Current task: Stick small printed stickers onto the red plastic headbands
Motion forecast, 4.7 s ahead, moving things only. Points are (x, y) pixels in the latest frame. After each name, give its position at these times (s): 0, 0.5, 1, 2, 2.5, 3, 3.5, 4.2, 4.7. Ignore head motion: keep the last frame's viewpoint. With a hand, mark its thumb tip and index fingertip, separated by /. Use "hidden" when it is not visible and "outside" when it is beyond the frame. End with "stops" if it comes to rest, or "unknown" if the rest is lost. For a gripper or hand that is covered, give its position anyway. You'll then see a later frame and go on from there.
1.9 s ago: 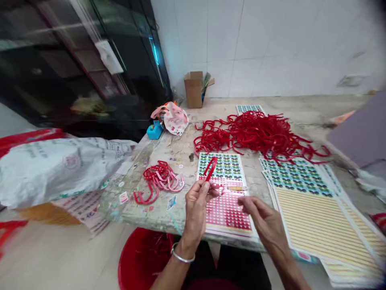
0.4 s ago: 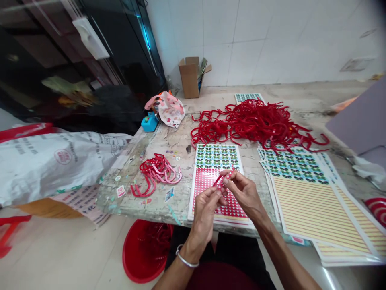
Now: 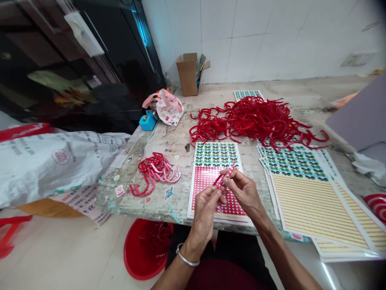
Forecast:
red plastic headband: (220, 178) (219, 180) (222, 180) (221, 177) (222, 180) (221, 180) (223, 184) stops
red sticker strip with white hearts: (230, 174) (229, 175) (230, 174) (242, 176) (237, 175) (241, 175) (239, 178) (231, 174) (235, 174)
left hand: (222, 190)/(225, 191) (221, 190)/(224, 192) (222, 192)/(223, 193) (223, 189)/(226, 196) (225, 193)/(229, 200) (224, 194)/(227, 203) (227, 194)/(231, 201) (226, 195)/(232, 202) (228, 199)/(232, 204)
right hand: (225, 179)/(228, 182) (224, 181)/(227, 183) (224, 183)/(224, 185) (230, 182)/(225, 178) (229, 181)/(224, 181) (230, 182)/(225, 180) (230, 182)/(224, 178) (228, 181)/(229, 171) (232, 179)/(232, 175)

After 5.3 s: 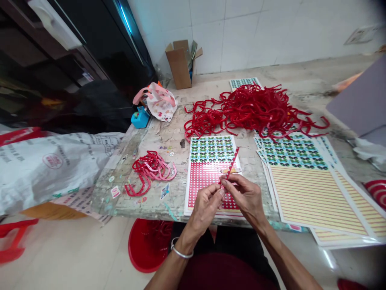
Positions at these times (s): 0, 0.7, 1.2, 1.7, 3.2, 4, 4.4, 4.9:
red plastic headband: (221, 183) (217, 182) (219, 181) (217, 182) (221, 191) (220, 191) (221, 192) (187, 174)
red sticker strip with white hearts: (231, 168) (233, 175) (234, 175) (227, 175) (224, 184) (222, 191) (223, 195) hidden
left hand: (225, 190)/(229, 197) (223, 196)/(226, 201) (225, 196)/(227, 202) (220, 195)/(224, 206) (221, 201)/(227, 203) (221, 203)/(226, 214) (220, 207)/(225, 217) (193, 187)/(197, 186)
right hand: (225, 184)/(223, 179) (231, 181)/(228, 181) (232, 180)/(232, 183) (225, 179)/(223, 180) (223, 182)/(219, 180) (222, 191)/(221, 177) (223, 184)/(221, 181) (228, 161)/(224, 165)

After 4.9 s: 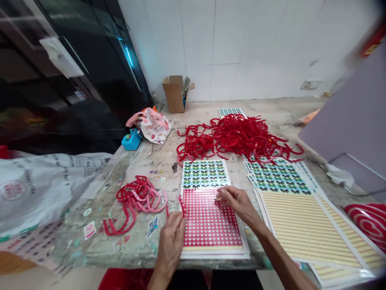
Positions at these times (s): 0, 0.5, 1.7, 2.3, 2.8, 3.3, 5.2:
red plastic headband: hidden hidden (208, 193) (203, 191) (187, 196) (182, 206) (191, 201)
small yellow craft knife: (224, 199) (224, 199) (224, 199) (222, 199) (220, 199) (205, 225) hidden
right hand: (223, 189)/(218, 192) (227, 158)/(227, 161) (211, 211)/(209, 209) (208, 200)/(206, 203) (225, 201)/(222, 199) (205, 227)/(205, 224) (268, 209)/(267, 205)

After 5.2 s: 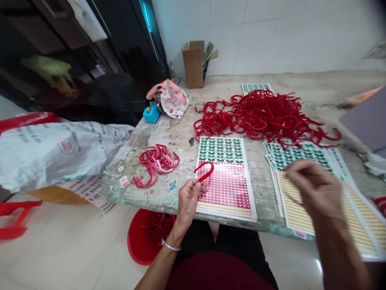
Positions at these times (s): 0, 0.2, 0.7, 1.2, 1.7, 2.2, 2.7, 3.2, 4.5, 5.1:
red plastic headband: (209, 168) (228, 159) (216, 148) (222, 153) (220, 168) (220, 171) (220, 171) (221, 172) (222, 174) (225, 176)
red sticker strip with white hearts: (291, 197) (227, 184) (226, 175) (224, 174) (234, 161) (230, 166) (231, 168) (230, 171) (240, 167) (247, 167)
left hand: (203, 182)/(204, 183) (216, 177)/(219, 177) (208, 166)/(211, 166) (215, 172)/(218, 172) (220, 181)/(222, 183) (222, 184)/(222, 186) (223, 185)/(223, 187) (224, 185)/(224, 187) (224, 183)/(226, 188) (225, 189)/(228, 195)
right hand: (290, 178)/(290, 175) (233, 183)/(236, 181) (235, 177)/(239, 175) (230, 176)/(230, 176) (227, 173)/(229, 177) (225, 176)/(225, 180) (225, 176)/(225, 179) (225, 176)/(226, 181) (230, 173)/(225, 170) (237, 175)/(234, 180)

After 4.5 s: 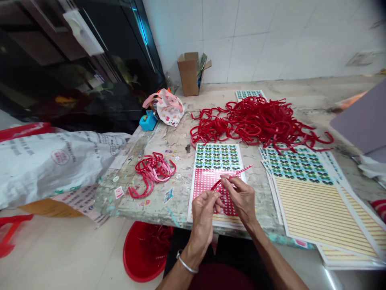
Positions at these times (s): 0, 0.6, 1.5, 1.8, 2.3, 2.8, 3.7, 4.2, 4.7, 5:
red plastic headband: (218, 183) (220, 185) (222, 190) (220, 190) (223, 192) (223, 201) (223, 200) (221, 204) (172, 169) (174, 173)
red sticker strip with white hearts: (235, 175) (241, 175) (236, 181) (234, 181) (232, 184) (226, 202) (227, 200) (225, 206) hidden hidden
left hand: (219, 192)/(221, 198) (220, 200)/(224, 205) (228, 202)/(231, 210) (225, 202)/(227, 211) (227, 204)/(232, 210) (226, 203)/(230, 213) (223, 214)/(229, 217) (223, 218)/(227, 222) (170, 181)/(170, 173) (168, 189)/(171, 182)
right hand: (225, 182)/(221, 178) (232, 184)/(230, 189) (229, 190)/(226, 191) (226, 191)/(223, 193) (227, 192)/(223, 185) (227, 198)/(222, 197) (224, 206)/(227, 194) (229, 190)/(226, 200) (210, 149)/(207, 145) (201, 136)/(201, 136)

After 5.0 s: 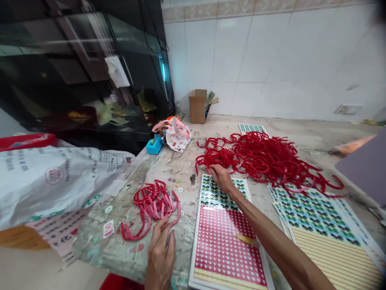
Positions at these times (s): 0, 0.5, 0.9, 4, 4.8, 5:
red plastic headband: hidden (239, 179) (221, 214) hidden hidden (30, 287)
left hand: (172, 233)/(175, 223) (214, 233)/(218, 233) (234, 227)/(239, 232) unknown
right hand: (210, 169)/(210, 169) (251, 183)/(250, 184) (237, 232)/(233, 228) unknown

